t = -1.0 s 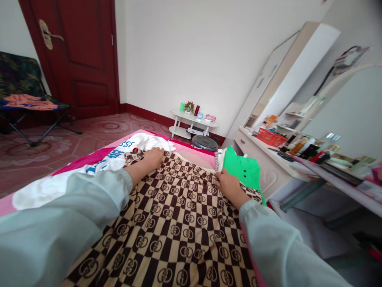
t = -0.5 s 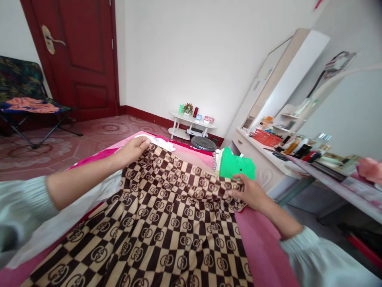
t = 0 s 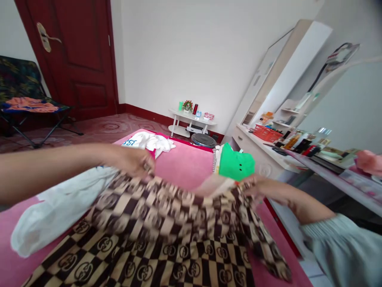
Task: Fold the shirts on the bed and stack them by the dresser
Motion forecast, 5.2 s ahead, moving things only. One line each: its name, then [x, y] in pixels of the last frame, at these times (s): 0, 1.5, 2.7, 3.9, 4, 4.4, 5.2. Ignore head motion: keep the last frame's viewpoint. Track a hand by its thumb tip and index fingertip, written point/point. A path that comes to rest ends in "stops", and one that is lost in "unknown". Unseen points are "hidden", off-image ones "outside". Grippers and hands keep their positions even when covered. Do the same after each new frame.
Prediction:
brown checkered and red shirt: [170, 230] [160, 229] [177, 208] [178, 203] [177, 203] [169, 204] [173, 210]
left hand: [150, 184]/[138, 182] outside [190, 196]/[193, 183] [192, 196]/[195, 185] [193, 197]/[196, 186] [193, 197]/[196, 187] [180, 166]/[183, 161]
right hand: [238, 192]/[234, 193] outside [244, 176]/[249, 170] [206, 158]/[208, 157] [208, 158]/[210, 157] [195, 165]/[200, 155] [192, 185]/[198, 176]

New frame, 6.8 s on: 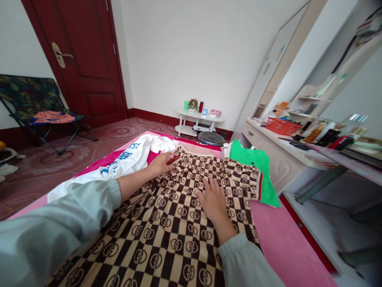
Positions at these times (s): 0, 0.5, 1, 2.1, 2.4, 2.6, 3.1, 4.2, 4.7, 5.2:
brown checkered and red shirt: [179, 214] [168, 209] [169, 211] [161, 232] [155, 239] [177, 231] [189, 216] [192, 208] [193, 207] [199, 210]
left hand: [174, 166]/[173, 153] [155, 142]/[153, 133] [162, 138]/[158, 131] [57, 260]/[36, 269] [67, 260]/[37, 263] outside [186, 200]/[191, 188] unknown
right hand: [198, 188]/[204, 179] [198, 189]/[204, 179] [198, 189]/[204, 179] [176, 177]/[175, 173] [185, 155]/[184, 154] [196, 154]/[197, 153] [202, 168]/[207, 164] [189, 151]/[188, 151] [178, 150]/[179, 142] [195, 161]/[199, 160]

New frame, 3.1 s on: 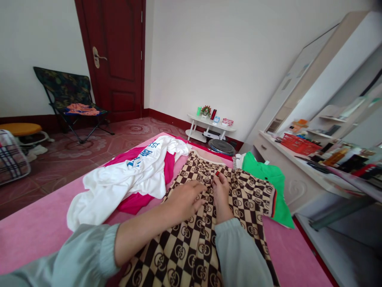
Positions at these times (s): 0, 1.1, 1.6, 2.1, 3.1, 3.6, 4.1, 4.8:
brown checkered and red shirt: [202, 219] [203, 213] [204, 213] [208, 217] [208, 250] [208, 241] [201, 240] [190, 239]
right hand: [215, 175]/[220, 171] [204, 156]/[202, 156] [192, 154]/[194, 147] [207, 167]/[211, 167] outside [224, 269]/[213, 257] unknown

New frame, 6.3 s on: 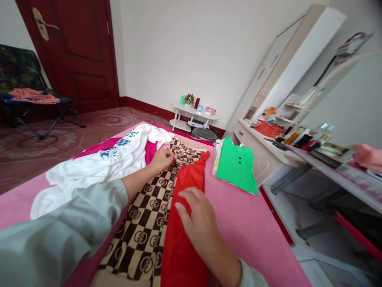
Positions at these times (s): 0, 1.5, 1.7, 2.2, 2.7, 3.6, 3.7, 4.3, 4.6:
brown checkered and red shirt: [167, 207] [176, 198] [176, 198] [178, 202] [176, 202] [166, 223] [162, 226] [159, 228] [151, 231]
left hand: [172, 159]/[174, 159] [193, 170]/[188, 155] [194, 174]/[188, 154] [194, 174]/[185, 152] [192, 160]/[183, 150] [148, 252]/[161, 237] outside/[151, 278] outside [120, 259]/[133, 255]
right hand: [176, 211]/[175, 202] [171, 210]/[177, 189] [197, 164]/[195, 162] [209, 154]/[207, 154] [194, 163]/[199, 153] outside outside [183, 276]/outside outside

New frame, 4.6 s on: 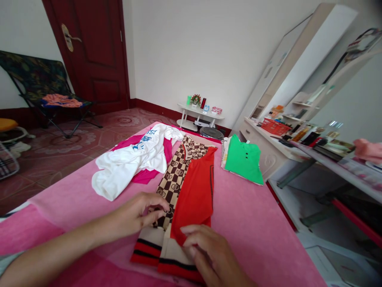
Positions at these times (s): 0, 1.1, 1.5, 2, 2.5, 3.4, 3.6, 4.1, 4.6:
brown checkered and red shirt: [180, 199] [195, 187] [194, 175] [196, 174] [196, 174] [196, 174] [191, 174] [189, 178] [191, 175]
left hand: [163, 214]/[169, 214] [180, 181]/[177, 187] [185, 155]/[185, 147] [202, 175]/[197, 160] [202, 176]/[198, 162] [202, 179]/[198, 165] [188, 160]/[189, 160] [179, 147]/[180, 146] [179, 150]/[178, 141]
right hand: [197, 249]/[188, 250] [226, 194]/[214, 193] [210, 163]/[211, 157] [198, 166]/[202, 156] unknown

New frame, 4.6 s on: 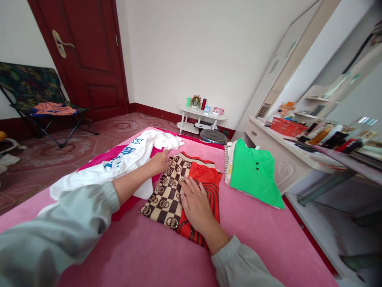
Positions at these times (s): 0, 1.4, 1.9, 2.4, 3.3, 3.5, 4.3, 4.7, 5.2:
brown checkered and red shirt: [185, 195] [183, 186] [179, 196] [179, 206] [183, 204] [183, 206] [185, 213] stops
left hand: [170, 163]/[170, 151] [162, 215]/[166, 203] [152, 202]/[151, 194] [215, 275]/[225, 243] [174, 161]/[174, 158] [176, 159]/[180, 157] [181, 242]/[185, 205] [165, 207]/[162, 188] [159, 209]/[145, 210]
right hand: [184, 194]/[180, 182] [169, 162]/[173, 161] [191, 149]/[189, 148] [219, 174]/[219, 172] [191, 221]/[185, 202] [189, 220]/[183, 202] [199, 214]/[204, 196] [209, 210]/[222, 199] [217, 211]/[218, 216]

